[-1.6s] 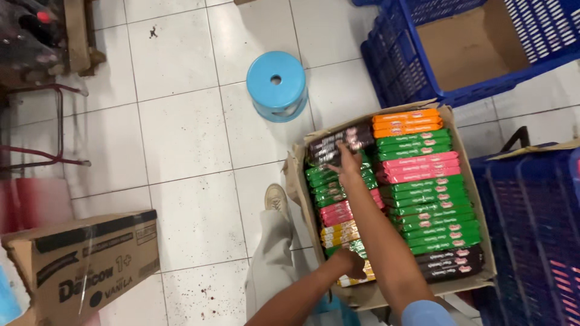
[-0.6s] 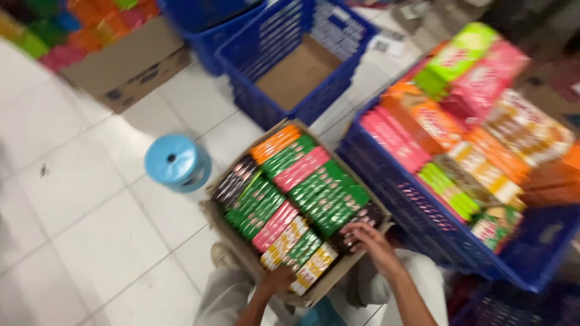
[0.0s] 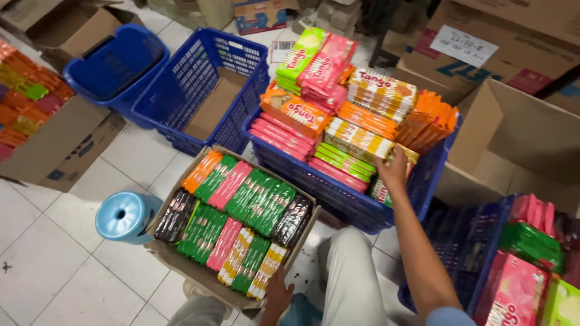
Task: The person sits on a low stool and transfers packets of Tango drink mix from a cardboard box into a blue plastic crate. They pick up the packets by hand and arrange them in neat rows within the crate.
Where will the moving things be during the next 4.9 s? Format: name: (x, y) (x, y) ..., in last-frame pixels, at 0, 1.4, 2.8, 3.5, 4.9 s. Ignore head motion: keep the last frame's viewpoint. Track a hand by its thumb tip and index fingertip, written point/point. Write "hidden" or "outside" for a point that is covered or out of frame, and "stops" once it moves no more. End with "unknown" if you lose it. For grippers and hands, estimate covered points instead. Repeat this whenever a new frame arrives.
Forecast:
yellow-white Tango packet stack: (358, 141) (371, 151) (186, 235) (189, 227) (189, 227)
left hand: (300, 282)/(284, 257) (294, 293)/(281, 267) (278, 294)/(274, 301) (270, 286)/(264, 285) unknown
right hand: (376, 153)/(388, 142) (366, 161)/(383, 144) (185, 231)/(214, 216) (250, 244)/(252, 246) (324, 67)/(347, 85)

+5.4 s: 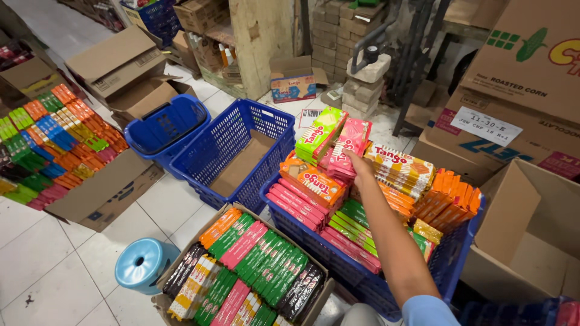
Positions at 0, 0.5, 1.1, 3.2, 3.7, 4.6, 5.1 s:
pink Tango packet stack: (349, 147) (351, 203) (244, 309) (212, 295) stops
lime green Tango packet stack: (320, 135) (320, 135) (320, 135) (328, 131) (335, 135) (273, 279) (229, 322)
right hand: (335, 150)/(354, 160) (365, 207)/(357, 212) (240, 316)/(254, 309) (323, 126)/(354, 138) (327, 135)/(354, 134) (286, 277)/(279, 273) (225, 322)/(233, 313)

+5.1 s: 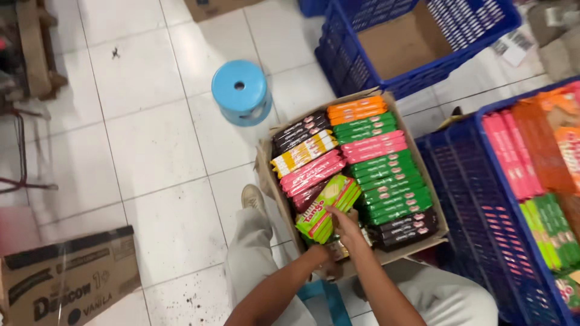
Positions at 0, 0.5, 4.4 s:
lime green Tango packet stack: (327, 207) (321, 194) (323, 188)
orange Tango packet stack: (555, 140) hidden (453, 266)
left hand: (342, 275)/(330, 267) (346, 265)/(347, 253) (370, 314)/(369, 312)
right hand: (326, 207)/(332, 202) (313, 186)/(339, 196) (504, 261)/(470, 240)

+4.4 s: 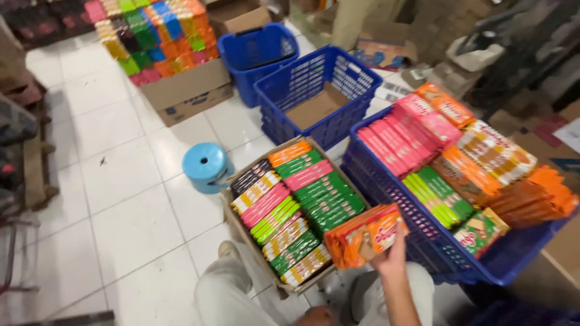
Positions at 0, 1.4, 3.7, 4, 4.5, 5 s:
orange Tango packet stack: (364, 235) (285, 233) stops
pink Tango packet stack: (427, 120) hidden (438, 141) (451, 168) (398, 207) (310, 254)
left hand: (337, 320)/(339, 322) (306, 296)/(297, 303) (333, 273)/(331, 278) (319, 276)/(318, 278) (314, 285)/(311, 280) (296, 304)/(294, 302)
right hand: (398, 222)/(377, 217) (289, 236)/(297, 239) (436, 152)/(436, 156) (460, 177)/(472, 188) (422, 217)/(438, 223) (310, 243)/(326, 241)

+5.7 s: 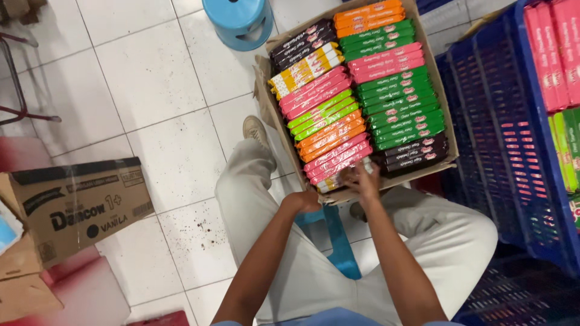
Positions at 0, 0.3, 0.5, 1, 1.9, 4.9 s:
left hand: (328, 212)/(317, 212) (326, 211)/(316, 208) (324, 208)/(315, 204) (322, 206)/(315, 198) (319, 219)/(315, 197) (327, 201)/(328, 194)
right hand: (358, 161)/(371, 167) (335, 162)/(348, 163) (332, 170)/(346, 169) (324, 175)/(343, 168) (327, 179)/(345, 168) outside

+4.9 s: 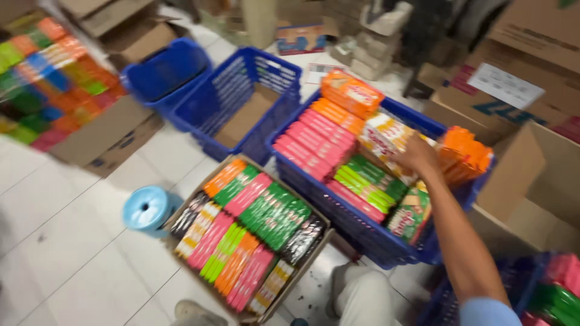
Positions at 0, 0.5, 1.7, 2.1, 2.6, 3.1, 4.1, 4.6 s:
yellow-white Tango packet stack: (391, 145) (336, 247) (276, 286) (280, 284) (275, 284) (282, 281) (277, 286) (277, 287)
left hand: outside/(275, 321) outside outside outside/(255, 308) outside/(260, 309) outside/(258, 314) stops
right hand: (387, 161)/(416, 145) (336, 247)/(333, 253) (259, 287)/(291, 285) (269, 286)/(294, 288) outside/(257, 296) (272, 321)/(259, 295) outside/(262, 302) outside/(266, 308)

